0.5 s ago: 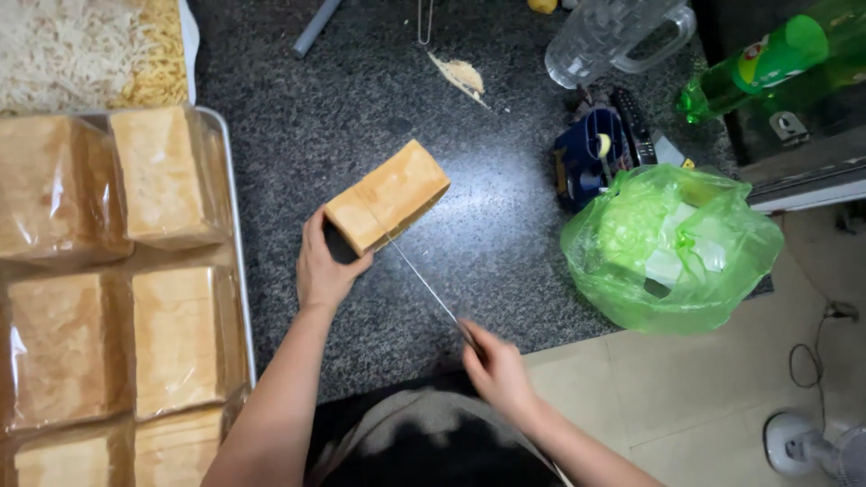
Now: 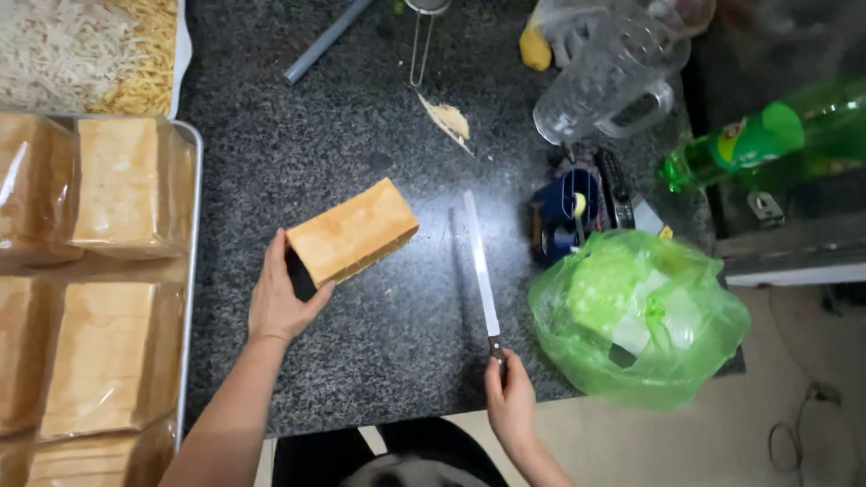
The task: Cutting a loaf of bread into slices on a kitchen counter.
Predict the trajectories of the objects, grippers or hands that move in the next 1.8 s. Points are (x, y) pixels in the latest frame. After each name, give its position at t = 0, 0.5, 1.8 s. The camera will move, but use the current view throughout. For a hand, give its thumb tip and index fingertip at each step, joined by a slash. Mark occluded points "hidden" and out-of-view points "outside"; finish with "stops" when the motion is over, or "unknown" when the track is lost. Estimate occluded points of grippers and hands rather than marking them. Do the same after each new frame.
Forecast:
long bread knife with dark handle: (484, 281) (349, 279) (334, 269)
right hand: (491, 360)/(496, 350) (388, 359)/(389, 335) (351, 312)/(352, 285)

